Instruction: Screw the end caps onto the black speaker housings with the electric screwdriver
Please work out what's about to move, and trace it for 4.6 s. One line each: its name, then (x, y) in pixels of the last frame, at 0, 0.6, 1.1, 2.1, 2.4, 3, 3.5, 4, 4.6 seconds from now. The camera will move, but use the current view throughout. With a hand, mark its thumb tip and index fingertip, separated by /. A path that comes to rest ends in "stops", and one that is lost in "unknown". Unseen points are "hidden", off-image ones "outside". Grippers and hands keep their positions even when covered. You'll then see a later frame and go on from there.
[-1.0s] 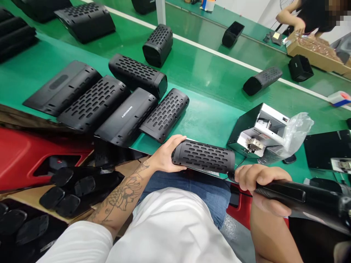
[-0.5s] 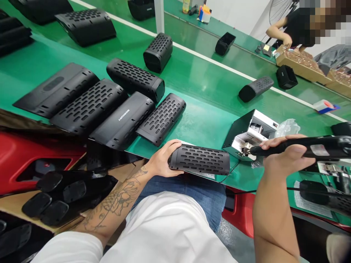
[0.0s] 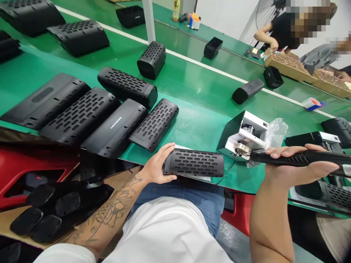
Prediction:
black electric screwdriver: (304, 159) (300, 159) (302, 158) (262, 191) (243, 207) (227, 194) (283, 168) (288, 151) (191, 189)
left hand: (177, 178)/(173, 147) (169, 178)/(168, 148) (172, 178)/(169, 150) (179, 178)/(174, 148) (179, 179)/(175, 148) (180, 177)/(176, 148) (179, 177)/(174, 149) (181, 180)/(175, 149) (182, 179)/(175, 149)
right hand: (340, 168)/(306, 146) (308, 160)/(292, 147) (307, 154)/(294, 145) unknown

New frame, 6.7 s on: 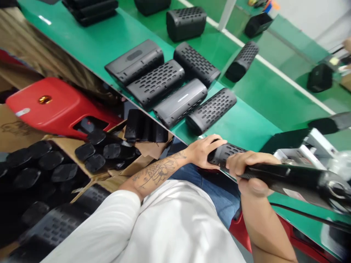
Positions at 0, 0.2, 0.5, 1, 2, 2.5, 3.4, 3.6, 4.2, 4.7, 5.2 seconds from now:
black electric screwdriver: (291, 181) outside outside outside hidden hidden outside outside outside outside outside
black perforated speaker housing: (230, 156) (228, 159) (229, 166) (232, 153) (235, 155) (236, 155) (234, 155) (234, 155) (234, 156) (236, 157) (239, 158)
left hand: (220, 171)/(226, 142) (211, 190)/(211, 166) (224, 195)/(236, 199) (233, 170)/(253, 151) (251, 180)/(253, 181) (252, 181)/(253, 184) (235, 168)/(250, 162) (235, 169)/(251, 162) (238, 169)/(250, 161) (225, 165)/(240, 149) (223, 165)/(238, 147)
right hand: (266, 197)/(255, 170) outside outside outside unknown

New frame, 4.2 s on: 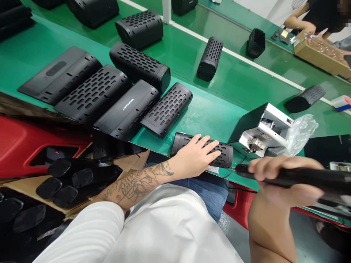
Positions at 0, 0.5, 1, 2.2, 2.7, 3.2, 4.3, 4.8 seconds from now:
black electric screwdriver: (299, 180) (319, 150) (281, 189) (326, 145) (287, 186) (222, 171) hidden hidden
black perforated speaker housing: (202, 150) (204, 152) (207, 152) (208, 153) (211, 154) (205, 153) (234, 85) (258, 80)
left hand: (208, 163)/(218, 152) (195, 162)/(205, 142) (194, 162)/(203, 141) (198, 163)/(205, 145) (190, 168)/(193, 137) (193, 168)/(197, 139) (228, 107)/(209, 93) (249, 87)/(242, 73)
right hand: (309, 189)/(285, 165) (306, 142)/(300, 143) (271, 213)/(247, 173) (312, 138)/(311, 138) (319, 207)/(300, 172) (191, 181)/(191, 164) unknown

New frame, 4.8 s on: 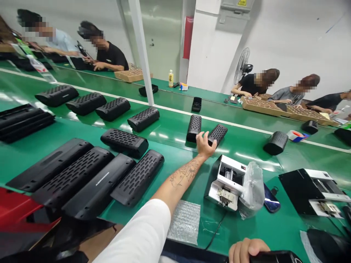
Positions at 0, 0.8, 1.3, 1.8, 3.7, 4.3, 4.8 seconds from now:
black electric screwdriver: hidden (270, 203) (261, 215) outside outside outside (231, 226)
black perforated speaker housing: (217, 135) (211, 151) stops
black perforated speaker housing: (194, 128) (188, 179) (177, 218) (177, 218) (178, 220) (177, 221) (179, 218)
left hand: (213, 140)/(204, 132) (172, 212)/(162, 179) (150, 241)/(159, 204) (150, 240)/(159, 203) (158, 243)/(159, 203) stops

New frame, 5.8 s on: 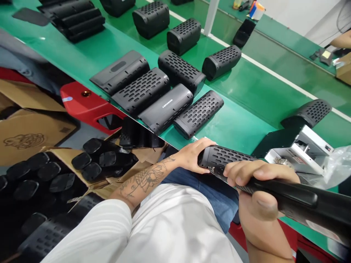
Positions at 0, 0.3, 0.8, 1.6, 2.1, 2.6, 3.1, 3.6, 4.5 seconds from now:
black electric screwdriver: (291, 200) (267, 192) (264, 189) outside outside outside (345, 210) outside outside
black perforated speaker housing: (228, 161) (223, 160) (222, 158) (220, 164) (222, 172) (222, 154) (223, 154) (222, 155) (228, 159)
left hand: (208, 172)/(217, 145) (208, 173)/(217, 145) (208, 173)/(216, 144) (202, 188)/(201, 161) (215, 186)/(240, 171) (224, 168)/(239, 146) (224, 169)/(239, 147) (227, 170)/(240, 148) (219, 151)/(227, 146)
right hand: (255, 195)/(256, 179) (224, 181)/(229, 174) (213, 184)/(222, 173) (322, 171)/(331, 176) unknown

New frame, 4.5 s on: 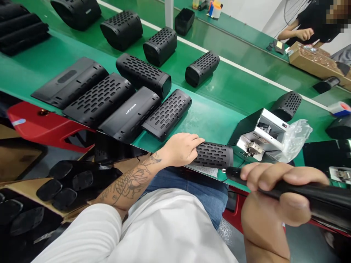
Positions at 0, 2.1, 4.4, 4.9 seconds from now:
black electric screwdriver: (296, 194) (250, 196) (287, 188) (324, 172)
black perforated speaker housing: (205, 153) (200, 157) (245, 85) (245, 85)
black perforated speaker housing: (202, 68) (202, 68) (225, 68) (234, 57)
left hand: (194, 148)/(203, 142) (181, 153)/(191, 143) (228, 84)/(220, 67) (224, 77)/(210, 66)
right hand: (285, 191)/(289, 180) (210, 199)/(217, 177) (275, 184)/(265, 180) (301, 153)/(302, 155)

